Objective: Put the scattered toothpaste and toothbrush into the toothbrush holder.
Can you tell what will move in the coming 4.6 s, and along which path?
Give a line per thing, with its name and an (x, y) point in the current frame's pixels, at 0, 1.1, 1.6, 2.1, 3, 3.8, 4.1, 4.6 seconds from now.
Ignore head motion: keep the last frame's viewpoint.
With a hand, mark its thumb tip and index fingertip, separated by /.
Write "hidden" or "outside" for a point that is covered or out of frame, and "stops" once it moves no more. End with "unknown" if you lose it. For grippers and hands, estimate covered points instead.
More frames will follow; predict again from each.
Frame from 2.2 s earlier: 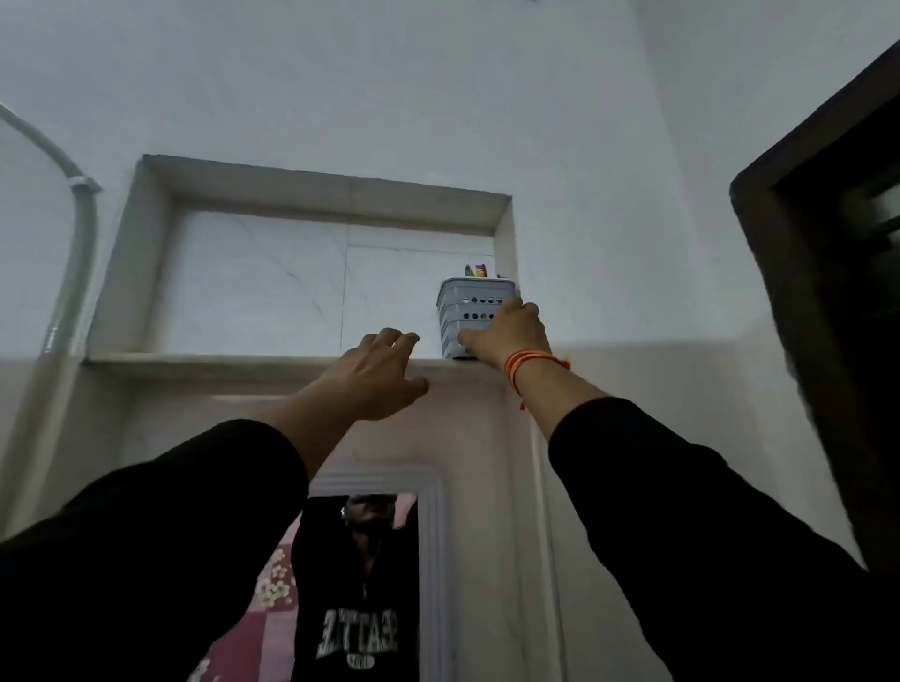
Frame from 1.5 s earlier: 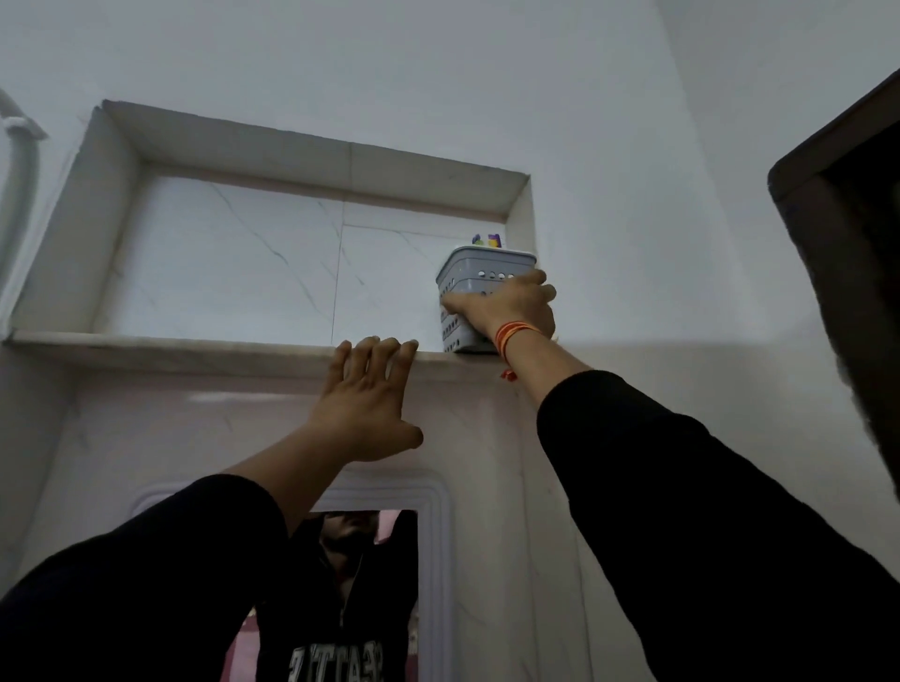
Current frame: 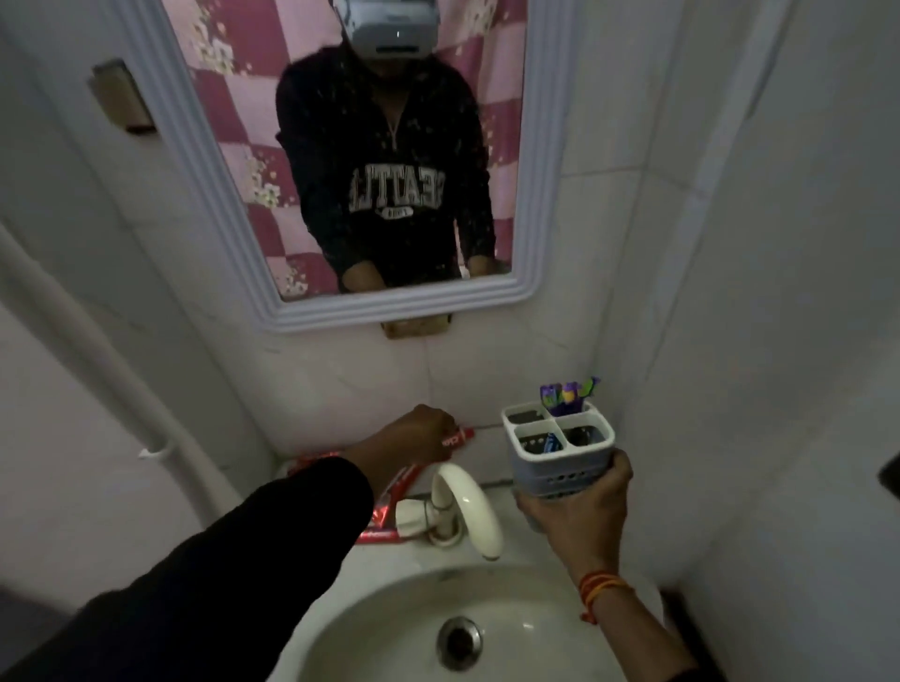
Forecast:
grey toothbrush holder: (558, 450) (543, 504) (548, 512) (534, 501) stops
red toothpaste tube: (450, 442) (503, 427) (568, 493) (564, 505) stops
red toothpaste tube: (394, 495) (394, 495) (396, 493) (399, 492) (555, 479) (547, 504) stops
red toothpaste tube: (377, 536) (377, 536) (377, 536) (377, 536) (377, 536) (377, 536) (377, 536) (383, 476)
left hand: (446, 454)/(446, 436) (500, 423)/(519, 396) (593, 469)/(583, 462) (439, 459)/(412, 460) (546, 455)/(552, 440) (418, 452)/(428, 440) (365, 553)/(371, 517) (387, 471)/(382, 450)
right hand: (511, 495)/(598, 443) (523, 562)/(569, 496) (515, 572)/(557, 485) (536, 528)/(552, 487) (530, 564)/(556, 495) (523, 548)/(551, 486) (522, 562)/(549, 493) (523, 562)/(548, 491)

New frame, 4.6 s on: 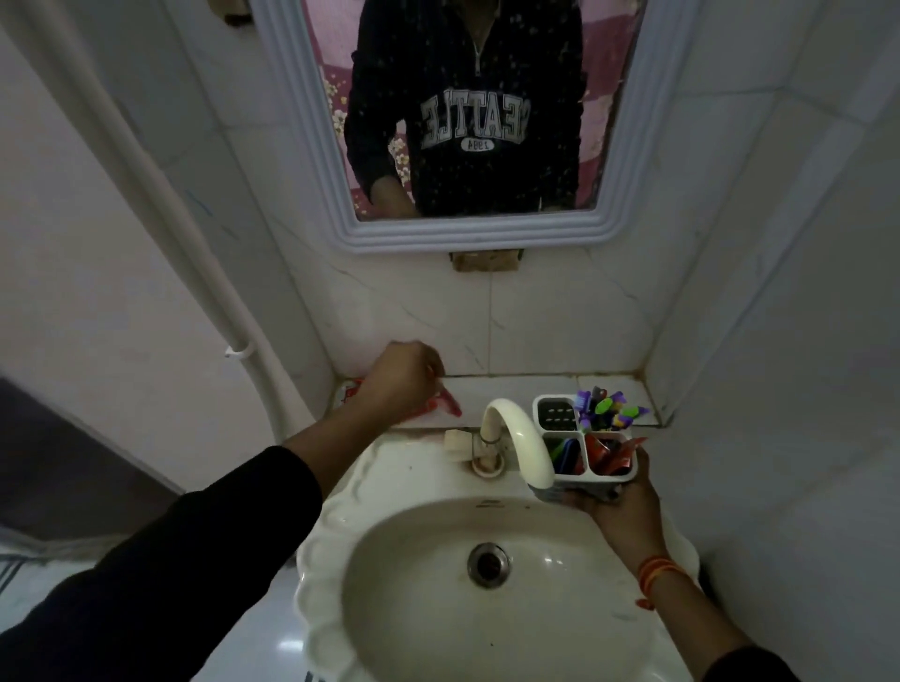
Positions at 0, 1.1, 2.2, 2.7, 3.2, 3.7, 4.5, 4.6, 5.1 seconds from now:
red toothpaste tube: (443, 398) (560, 451) hidden (571, 447) (565, 442) (564, 443) (576, 444) (576, 443) (566, 440)
red toothpaste tube: hidden (418, 409) (567, 447) (573, 463) stops
red tube with white cap: (353, 395) (353, 395) (353, 395) (366, 395) (379, 394) (433, 383) (562, 409) (558, 410) (552, 409)
left hand: (442, 398)/(439, 379) (434, 416)/(421, 403) (561, 418)/(565, 404) (474, 376)/(473, 380) (401, 405)/(408, 379) (459, 376)/(446, 358) (582, 409)/(565, 401) (579, 373)/(556, 380) (398, 399)/(401, 379)
right hand: (563, 501)/(599, 439) (562, 498)/(603, 439) (568, 492)/(601, 444) (570, 473)/(602, 441) (569, 479)/(600, 451) (565, 497)/(597, 444) (573, 483)/(598, 441) (570, 482)/(598, 440) (567, 494)/(598, 440)

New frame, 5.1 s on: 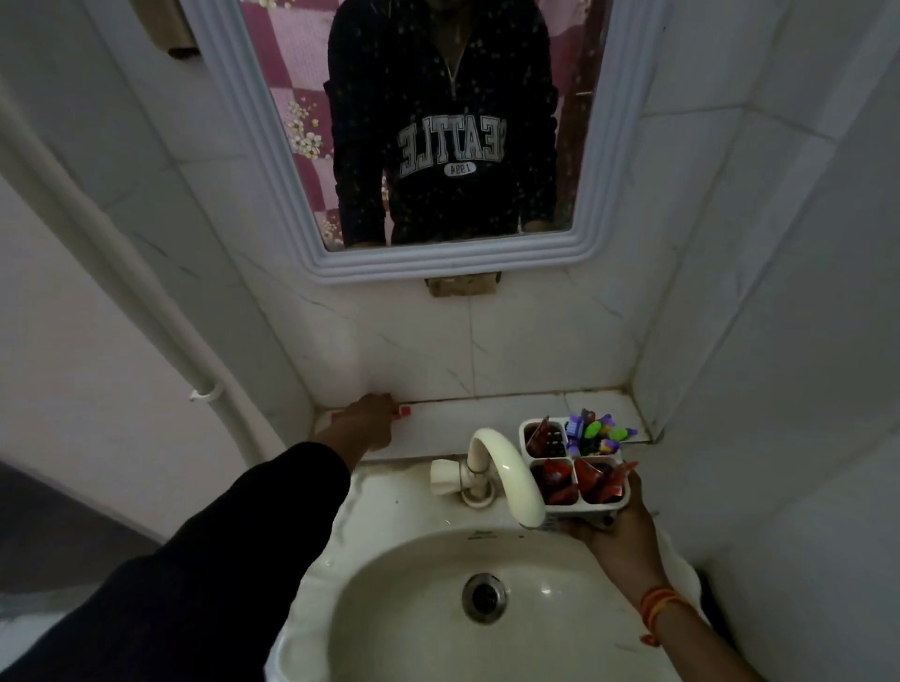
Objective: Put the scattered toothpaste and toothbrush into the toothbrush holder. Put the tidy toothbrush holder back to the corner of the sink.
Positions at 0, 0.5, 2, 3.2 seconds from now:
grey toothbrush holder: (574, 470) (573, 470) (573, 479) (618, 397)
slim red toothpaste tube: (380, 413) (425, 413) (568, 432) (628, 353)
left hand: (380, 429)/(384, 407) (443, 413)/(425, 410) (562, 416)/(555, 401) (607, 336)/(596, 362)
right hand: (560, 523)/(589, 466) (563, 522)/(587, 470) (563, 512)/(589, 462) (619, 424)/(649, 376)

